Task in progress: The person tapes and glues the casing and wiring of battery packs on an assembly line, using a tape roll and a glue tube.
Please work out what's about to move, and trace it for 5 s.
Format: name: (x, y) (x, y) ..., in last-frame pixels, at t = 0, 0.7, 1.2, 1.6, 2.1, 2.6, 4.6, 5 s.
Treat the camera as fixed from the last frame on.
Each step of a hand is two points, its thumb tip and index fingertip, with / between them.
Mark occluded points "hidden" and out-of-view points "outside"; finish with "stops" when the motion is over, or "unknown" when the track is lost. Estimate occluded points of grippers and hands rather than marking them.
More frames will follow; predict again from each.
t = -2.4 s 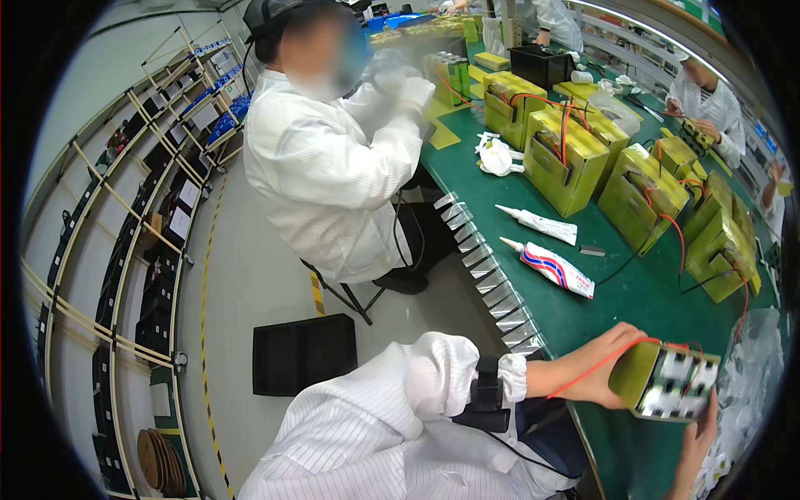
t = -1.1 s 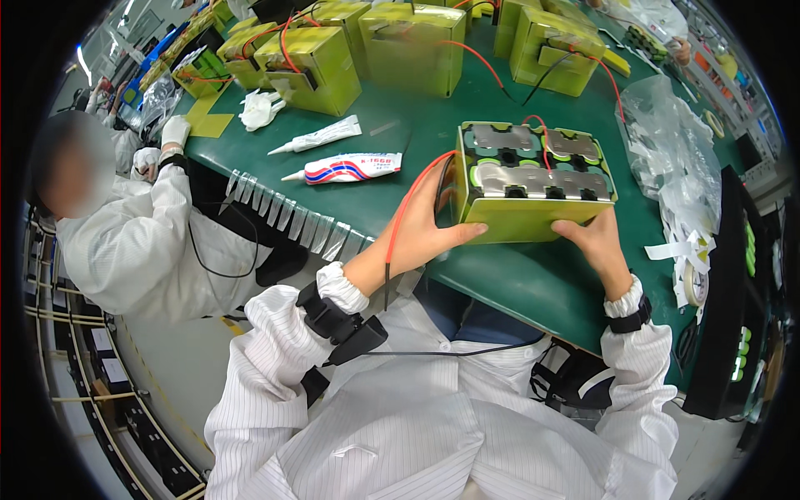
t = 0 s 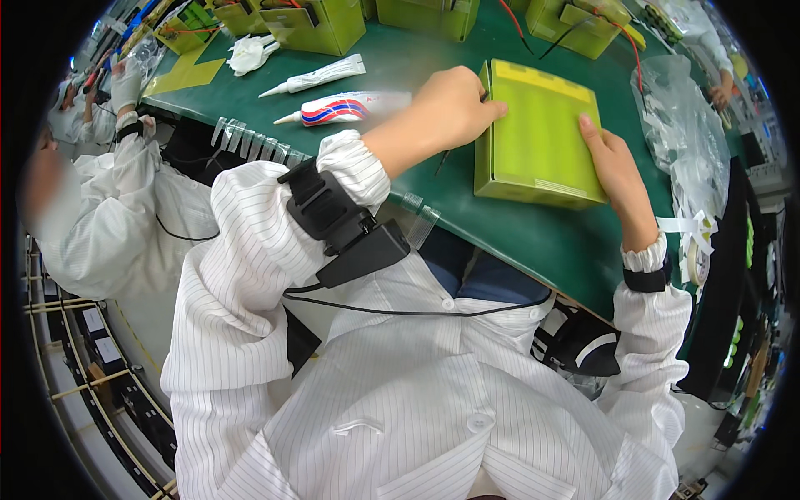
yellow-green battery pack with wires: (540, 135) (542, 140) (552, 142) (554, 143) (546, 136) (543, 144) (541, 140) (506, 140)
strip of clear filament tape: (421, 230) (421, 230) (421, 230) (421, 230) (506, 223) (496, 106) (501, 116) hidden
left hand: (506, 108)/(478, 115) (510, 68)/(476, 85) (537, 83)/(520, 81) (535, 80)/(525, 84) (517, 86)/(505, 84) (520, 89)/(511, 84) (521, 87)/(510, 87) (474, 84)/(473, 82)
right hand: (583, 114)/(577, 143) (586, 116)/(580, 120) (594, 119)/(587, 118) (437, 260)/(428, 259) (537, 270)/(528, 299) (496, 89)/(539, 111) (509, 119)/(555, 123) (487, 122)/(525, 97)

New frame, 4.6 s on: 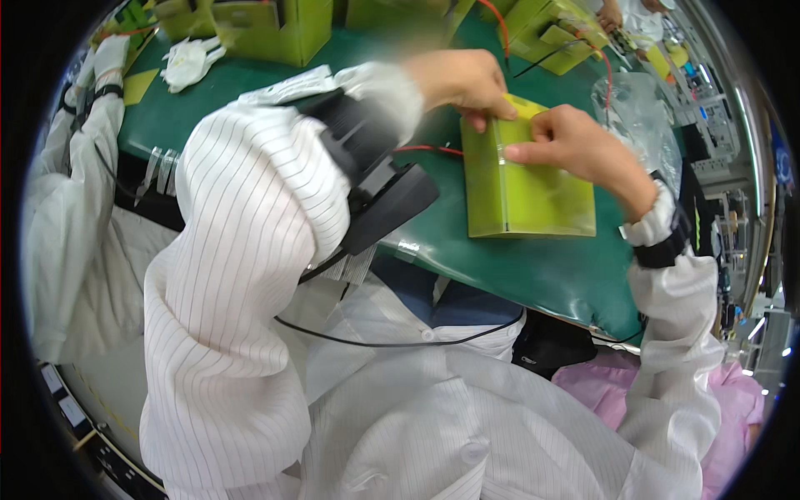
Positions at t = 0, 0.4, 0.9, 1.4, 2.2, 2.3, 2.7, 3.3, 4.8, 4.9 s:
yellow-green battery pack with wires: (530, 172) (491, 169) (527, 170) (532, 177) stops
strip of clear filament tape: (505, 154) hidden hidden hidden hidden hidden (506, 127) stops
strip of clear filament tape: (358, 265) hidden hidden hidden (372, 249) (373, 252) (568, 326) (611, 310) (603, 201) (597, 200)
left hand: (513, 116)/(497, 113) (463, 109)/(458, 105) (486, 147)/(484, 147) (514, 152)/(514, 128) (381, 257)/(383, 268) (387, 260)/(382, 284) (546, 353)/(543, 338) (589, 341)/(586, 321) (551, 227)/(567, 184) (551, 228)/(566, 185)
right hand: (509, 155)/(550, 159) (478, 153)/(510, 123) (589, 156)/(552, 168) (613, 208)/(566, 192) (603, 292)/(592, 271) (601, 293)/(592, 277) (597, 315)/(594, 277) (603, 309)/(600, 288) (604, 209)/(592, 216) (595, 207)/(589, 217)

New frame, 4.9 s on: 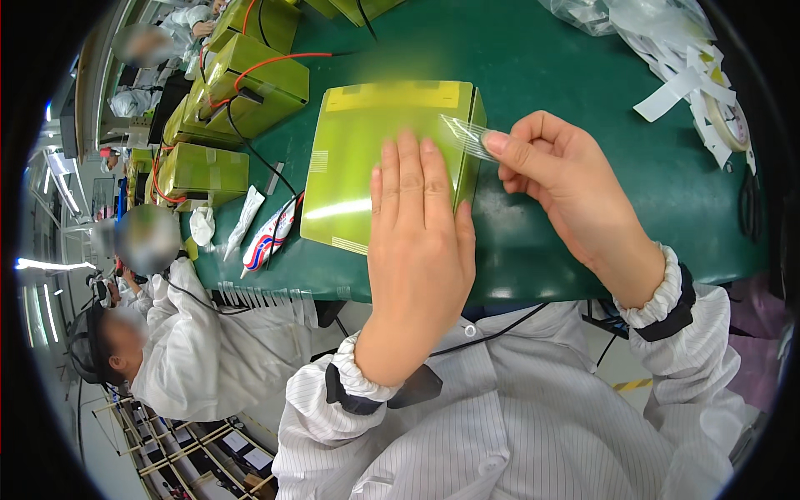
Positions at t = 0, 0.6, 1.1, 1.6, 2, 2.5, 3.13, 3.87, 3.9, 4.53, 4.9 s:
yellow-green battery pack with wires: (390, 165) (392, 162) (394, 162) (395, 162) (388, 161) (371, 172) (401, 166) (436, 183) (439, 180) (531, 111) (475, 153)
strip of clear filament tape: (466, 135) (453, 157) (463, 165) (462, 166) (455, 161) (458, 150) (461, 137) hidden hidden hidden hidden
left hand: (458, 202)/(427, 145) (456, 206)/(413, 136) (453, 204)/(434, 142) (456, 204)/(442, 146) (453, 204)/(440, 142) (471, 213)/(440, 137) (286, 101)/(372, 106) (367, 232)/(359, 178) (374, 227)/(363, 174) (453, 389)/(457, 352) (494, 275)/(433, 187)
right hand: (491, 136)/(510, 148) (476, 153)/(501, 164) (472, 156)/(500, 168) (469, 162)/(483, 174) (459, 157)/(470, 169) (493, 172)/(496, 162) (484, 89)/(463, 110) (667, 140)/(601, 86) (657, 137)/(596, 85) (609, 0)/(555, 7) (589, 202)/(590, 156)

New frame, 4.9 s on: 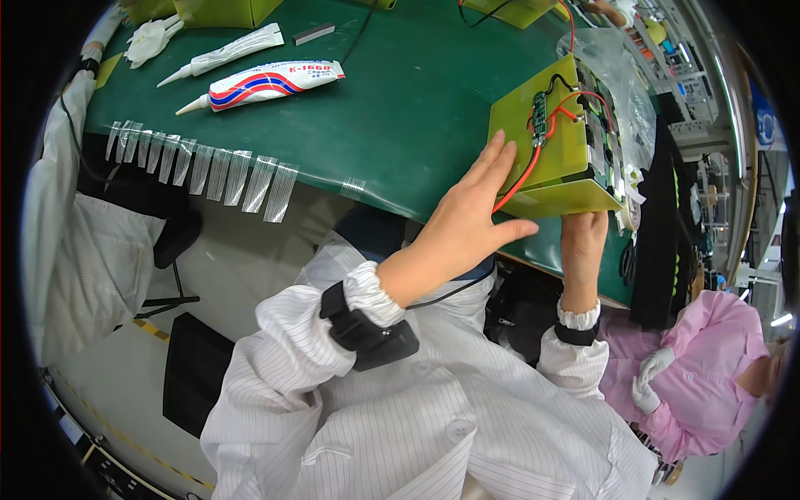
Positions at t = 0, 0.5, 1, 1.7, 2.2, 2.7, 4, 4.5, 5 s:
yellow-green battery pack with wires: (556, 144) (542, 127) (551, 130) (550, 134) (516, 103) (490, 95) (521, 117) (500, 101) (519, 108)
left hand: (531, 221)/(513, 143) (541, 253)/(532, 188) (531, 172)/(521, 22) (560, 171)/(533, 52) (493, 132)/(408, 18) (443, 116)/(417, 91) (562, 142)/(581, 137) (483, 72)/outside (469, 122)/(445, 92)
right hand: (582, 205)/(576, 184) (569, 184)/(555, 147) (549, 194)/(568, 140) (569, 177)/(567, 136) (548, 165)/(544, 135) (498, 173)/(511, 176) (524, 175)/(532, 155) (520, 173)/(560, 109) (543, 160)/(560, 124)

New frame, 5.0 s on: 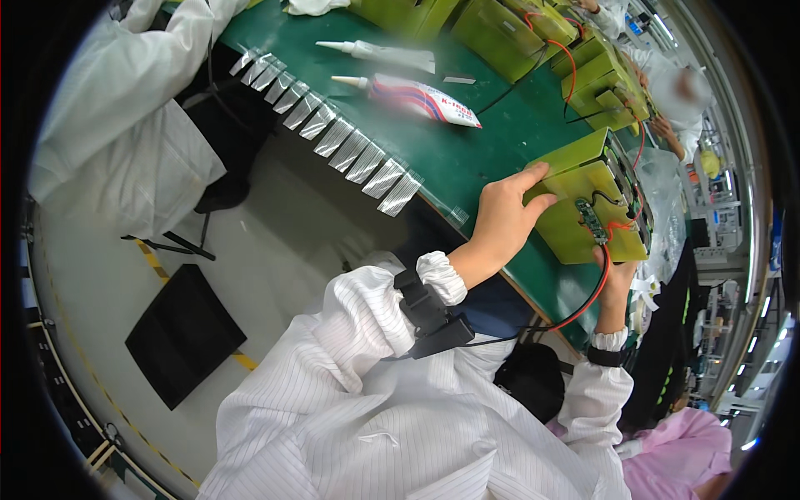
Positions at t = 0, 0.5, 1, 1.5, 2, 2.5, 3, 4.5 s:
yellow-green battery pack with wires: (588, 200) (581, 238) (562, 242) stops
strip of clear filament tape: (400, 194) (400, 194) (400, 194) (412, 189) (573, 232) (548, 232) (548, 238) (553, 242)
strip of clear filament tape: (382, 179) (382, 179) (382, 179) (382, 179) (382, 179) (382, 179) (382, 179) (540, 221)
left hand: (552, 199)/(540, 170) (561, 246)/(550, 207) (504, 277)/(500, 247) (413, 204)/(417, 209) (561, 245)/(541, 257) (537, 216)/(505, 241) (535, 222)/(506, 247) (524, 233)/(508, 248)
right hand: (591, 247)/(611, 222) (618, 260)/(596, 245) (665, 250)/(660, 228) (645, 261)/(638, 221) (602, 246)/(588, 224) (561, 249)/(569, 258) (562, 248)/(574, 259) (631, 274)/(630, 267)

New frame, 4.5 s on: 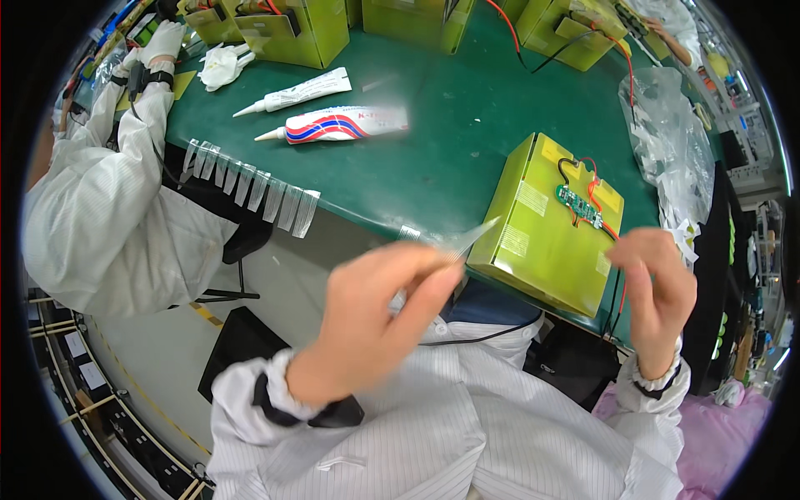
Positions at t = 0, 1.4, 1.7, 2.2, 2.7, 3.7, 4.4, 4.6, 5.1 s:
yellow-green battery pack with wires: (550, 225) (542, 231) (546, 240) (543, 242) (541, 234) (520, 185) stops
strip of clear filament tape: (466, 240) (534, 156) (544, 160) (552, 164) (538, 160) hidden hidden hidden hidden
strip of clear filament tape: (305, 214) (305, 214) (305, 214) (305, 214) (307, 213) (312, 212) (567, 294) (567, 274) (552, 266)
left hand: (445, 262)/(437, 279) (525, 134)/(507, 168) (541, 145)/(512, 174) (540, 148)/(528, 158) (553, 156)/(513, 142) (303, 221)/(331, 230) (551, 308)/(532, 305) (553, 268)/(529, 273) (543, 254)/(519, 261)
right hand: (624, 262)/(622, 251) (547, 142)/(564, 151) (555, 159)/(571, 169) (572, 148)/(585, 145) (577, 331)/(602, 294) (559, 315)/(570, 272) (569, 305)/(567, 287) (566, 284)/(558, 288) (549, 274)/(542, 278)

